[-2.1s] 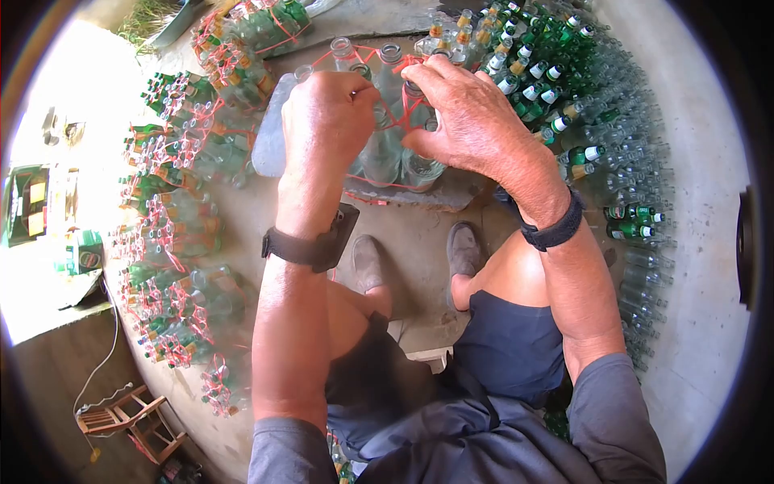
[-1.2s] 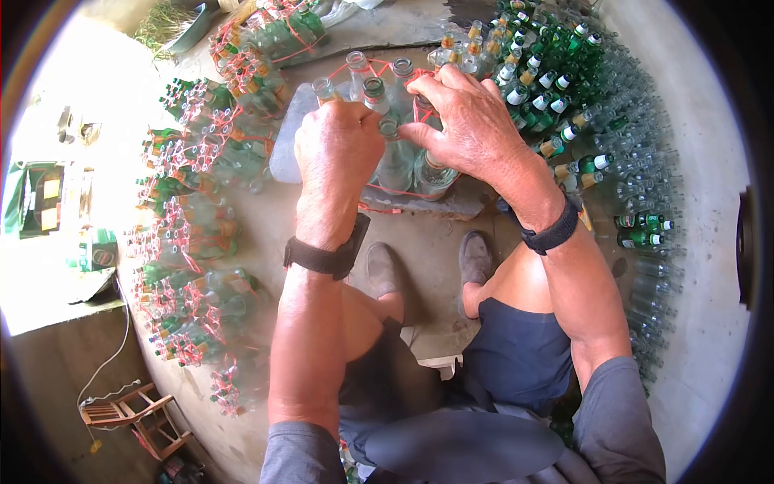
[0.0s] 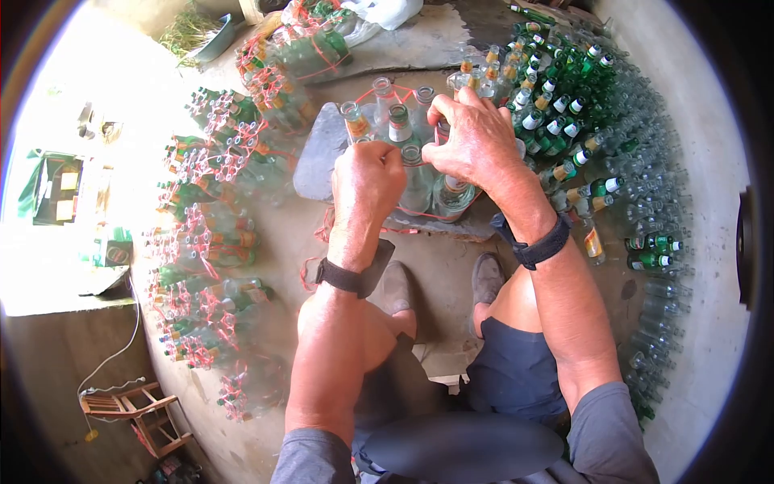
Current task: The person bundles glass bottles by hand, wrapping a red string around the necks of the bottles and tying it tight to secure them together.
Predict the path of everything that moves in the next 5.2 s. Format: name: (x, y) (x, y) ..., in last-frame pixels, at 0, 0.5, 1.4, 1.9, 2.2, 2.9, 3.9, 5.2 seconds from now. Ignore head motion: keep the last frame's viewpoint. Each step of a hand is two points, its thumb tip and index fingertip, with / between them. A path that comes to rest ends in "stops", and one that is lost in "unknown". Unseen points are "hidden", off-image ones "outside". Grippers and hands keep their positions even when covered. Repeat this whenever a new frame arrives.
red plastic string: (433, 137) (405, 159) (403, 163) (424, 175) (422, 176) (410, 177) (416, 171) (420, 163)
left hand: (390, 155)/(391, 157) (388, 165)/(381, 168) (395, 167)/(398, 160) (422, 187)/(429, 173) (416, 189)/(424, 186) (410, 178)/(422, 207) (417, 175)/(433, 198) (422, 177)/(433, 183)
right hand: (440, 144)/(441, 125) (433, 159)/(437, 119) (452, 161)/(437, 112) (474, 147)/(435, 113) (464, 152)/(429, 129) (432, 172)/(418, 178) (447, 141)/(424, 139) (406, 110)/(396, 107)

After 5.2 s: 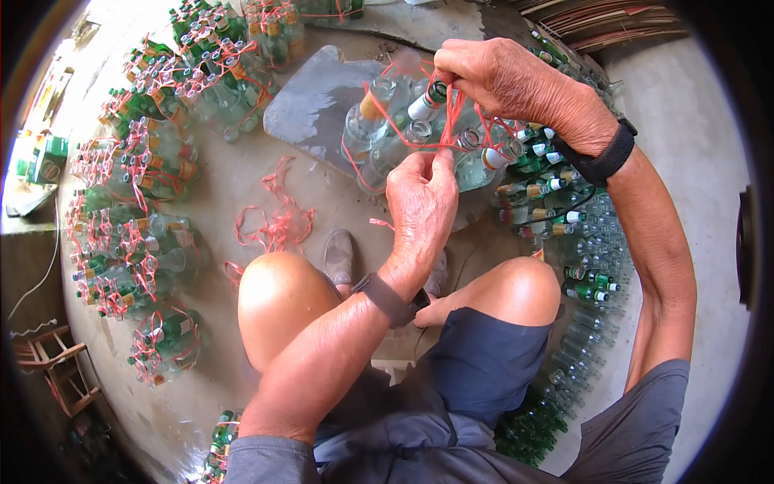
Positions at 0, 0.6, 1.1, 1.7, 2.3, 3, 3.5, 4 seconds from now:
red plastic string: (447, 136) (443, 135) (442, 137) (437, 139) (445, 144) (440, 151) (440, 151) (437, 156)
left hand: (445, 151)/(445, 160) (442, 150)/(448, 156) (442, 153)/(455, 162) (430, 162)/(443, 174) (435, 177)/(444, 193) (433, 182)/(441, 198) (434, 180)/(440, 199) (433, 187)/(440, 201)
right hand: (459, 80)/(450, 72) (442, 73)/(445, 69) (428, 71)/(432, 63) (437, 77)/(431, 75) (440, 81)/(431, 82) (441, 108)/(440, 82) (450, 149)/(439, 84) (444, 149)/(442, 83)

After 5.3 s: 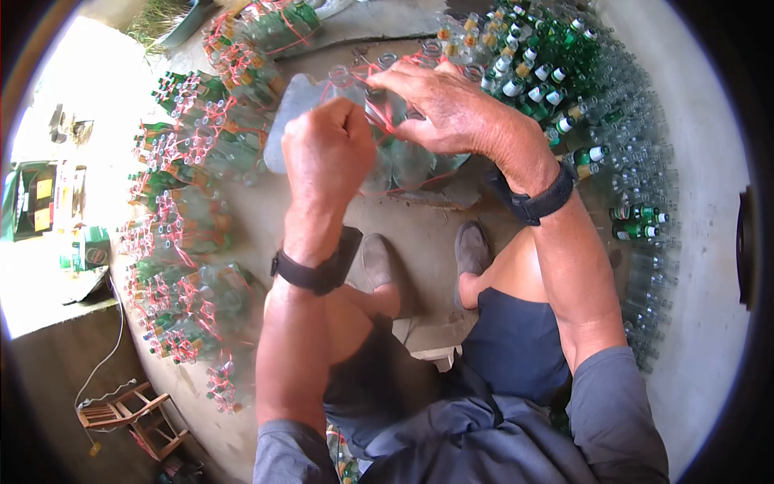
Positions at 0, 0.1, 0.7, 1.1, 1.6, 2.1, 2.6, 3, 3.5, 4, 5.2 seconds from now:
bundle of glass bottles: (393, 127) (390, 129) (399, 111) (412, 114) (411, 114) (399, 111) (390, 124) (393, 123) (396, 111) (399, 118) (393, 119)
red plastic string: (380, 119) (379, 120) (359, 128) (342, 130) (333, 130) (351, 141) (359, 143) (363, 140) (403, 136) (403, 143) (384, 142)
left hand: (352, 110)/(354, 119) (350, 110)/(351, 120) (335, 126)/(333, 122) (326, 134)/(325, 128) (328, 140)/(326, 135) (335, 147)/(333, 137) (344, 146)/(343, 138) (348, 146)/(347, 141) (403, 151)/(403, 145) (396, 157)/(397, 148) (384, 139)/(389, 160)
right hand: (401, 125)/(372, 80) (401, 124)/(373, 79) (391, 116)/(380, 93) (385, 120)/(375, 85) (385, 125)/(385, 97) (394, 122)/(389, 101) (398, 115)/(392, 93) (413, 116)/(383, 82) (443, 95)/(394, 74) (447, 94)/(396, 74) (406, 131)/(391, 130)

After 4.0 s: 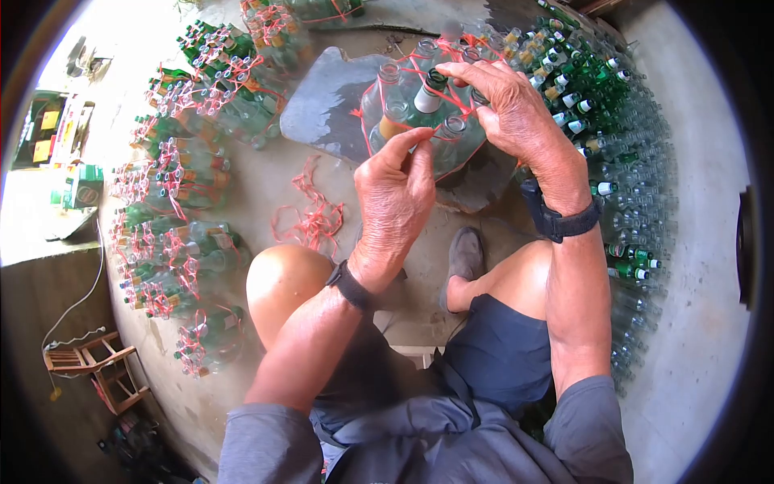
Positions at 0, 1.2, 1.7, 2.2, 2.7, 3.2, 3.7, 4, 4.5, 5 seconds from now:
red plastic string: (435, 133) (414, 128) (409, 126) (413, 125) (424, 123) (433, 118) stops
left hand: (425, 144)/(428, 136) (415, 125)/(414, 147) (410, 129)/(411, 149) (415, 132)/(416, 148) (420, 132)/(421, 146) (424, 130)/(427, 138) (423, 130)/(427, 135) (425, 130)/(429, 134) (423, 129)/(430, 133) (422, 131)/(440, 127)
right hand: (486, 97)/(443, 65) (441, 122)/(424, 118) (439, 124)/(426, 124) (438, 114)/(434, 111) (451, 91)/(451, 86) (452, 95)/(461, 86) (455, 70)/(456, 62) (450, 64)/(450, 56) (448, 59)/(442, 53) (437, 57)/(430, 50)

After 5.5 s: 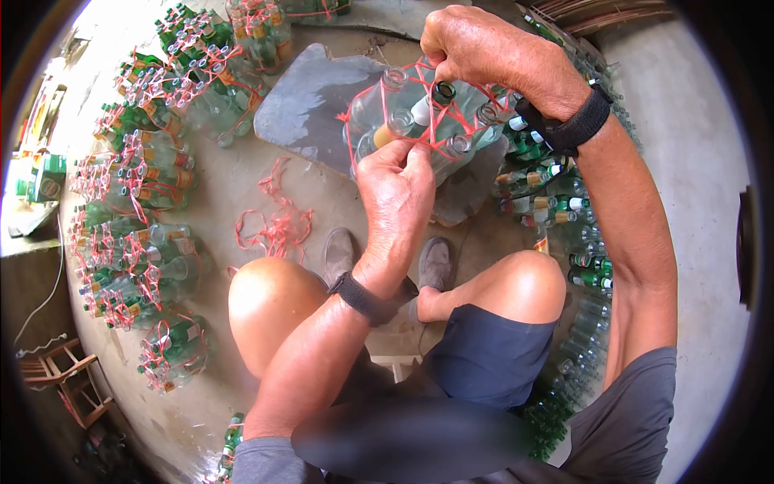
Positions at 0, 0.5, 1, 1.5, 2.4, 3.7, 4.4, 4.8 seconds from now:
bundle of glass bottles: (423, 119) (423, 119) (426, 119) (429, 123) (444, 126) (430, 126) (437, 121) (437, 124)
red plastic string: (429, 133) (427, 135) (414, 138) (414, 133) (428, 121) (407, 97) (421, 127) (424, 140)
left hand: (417, 146)/(426, 146) (414, 148)/(421, 148) (408, 147)/(413, 146) (396, 143)/(396, 145) (422, 103)/(416, 101) (382, 101)/(376, 100) (414, 141)/(410, 144) (415, 147)/(418, 146)
right hand: (456, 80)/(463, 73) (463, 85)/(451, 82) (430, 132)/(452, 88) (433, 133)/(450, 79) (437, 133)/(446, 98) (446, 136)/(454, 100) (479, 134)/(453, 86) (484, 138)/(456, 87)

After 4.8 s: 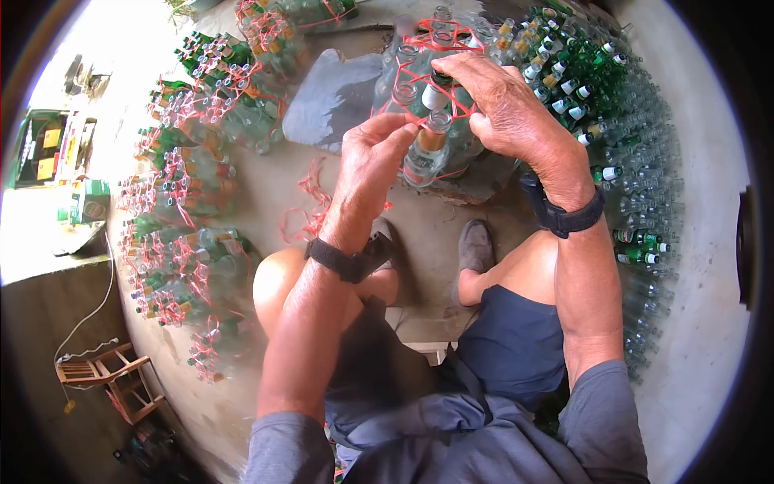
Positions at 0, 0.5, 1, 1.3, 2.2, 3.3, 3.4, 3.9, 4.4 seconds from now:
red plastic string: (423, 117) (420, 115) (415, 110) (419, 110) (427, 110) (433, 103) (432, 103) (433, 101) (436, 90)
left hand: (415, 124)/(419, 124) (411, 117)/(408, 129) (414, 115)/(411, 136) (422, 111)/(413, 135) (419, 115)/(420, 131) (420, 117)/(422, 125) (421, 116)/(425, 125) (418, 120)/(426, 125) (424, 100)/(410, 88)
right hand: (481, 108)/(441, 64) (455, 105)/(430, 101) (441, 109)/(418, 111) (442, 107)/(427, 110) (442, 98)/(436, 91) (452, 83)/(446, 79) (450, 82)/(447, 78) (452, 80)/(452, 78) (451, 74)/(446, 67)

